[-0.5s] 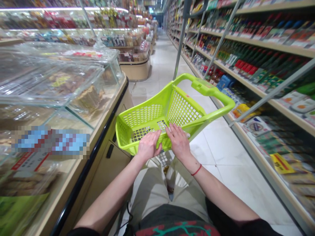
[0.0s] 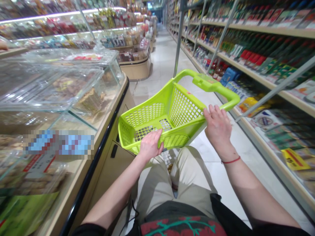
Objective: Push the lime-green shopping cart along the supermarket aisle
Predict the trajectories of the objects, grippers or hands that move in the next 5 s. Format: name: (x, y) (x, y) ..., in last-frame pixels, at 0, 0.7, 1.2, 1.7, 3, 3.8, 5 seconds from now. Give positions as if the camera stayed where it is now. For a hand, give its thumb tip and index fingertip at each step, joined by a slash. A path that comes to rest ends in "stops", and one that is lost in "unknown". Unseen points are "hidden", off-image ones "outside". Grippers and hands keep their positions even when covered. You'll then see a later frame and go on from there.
small white wipe: (191, 133) (194, 133) (240, 120) (209, 129) (216, 128) (212, 128) (200, 132)
right hand: (207, 118)/(201, 110) (175, 134)/(170, 126) (209, 115)/(203, 108) (189, 127)/(184, 118) (194, 125)/(189, 117) (191, 127)/(186, 119) (182, 132)/(176, 123)

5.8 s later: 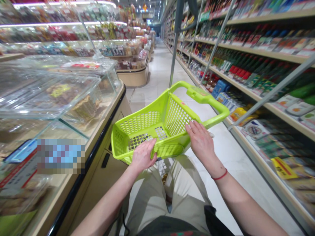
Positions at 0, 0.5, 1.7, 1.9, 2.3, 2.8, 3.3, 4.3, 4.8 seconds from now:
small white wipe: (211, 135) (212, 137) (212, 136) (204, 138) (191, 143) (183, 144) stops
right hand: (192, 133)/(186, 125) (192, 134)/(186, 126) (193, 133)/(187, 125) (196, 132)/(191, 123) (174, 143)/(169, 133) (167, 146)/(161, 137) (196, 132)/(191, 123) (165, 146)/(159, 138) (192, 134)/(187, 125)

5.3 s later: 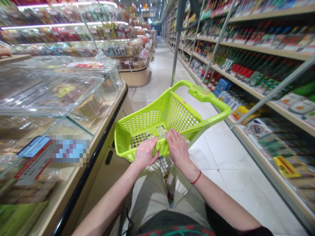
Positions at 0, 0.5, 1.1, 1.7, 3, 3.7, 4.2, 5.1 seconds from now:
small white wipe: (187, 142) (192, 140) (199, 137) (187, 139) hidden (200, 135) hidden hidden
left hand: (157, 150)/(159, 137) (157, 150)/(159, 138) (157, 150)/(159, 137) (157, 150)/(159, 138) (157, 150)/(159, 138) (156, 150)/(159, 138) (156, 149)/(158, 138) (189, 144)/(188, 126)
right hand: (171, 142)/(166, 133) (178, 139)/(171, 132) (183, 137)/(177, 128) (174, 141)/(166, 134) (184, 137)/(175, 130) (184, 136)/(176, 129) (192, 134)/(181, 127) (209, 126)/(198, 120)

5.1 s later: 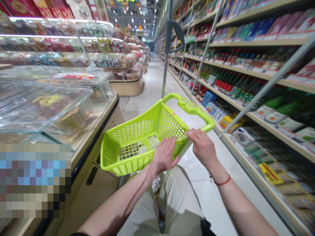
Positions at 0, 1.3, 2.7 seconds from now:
right hand: (197, 139)/(185, 133) (206, 130)/(200, 122) (189, 141)/(181, 134)

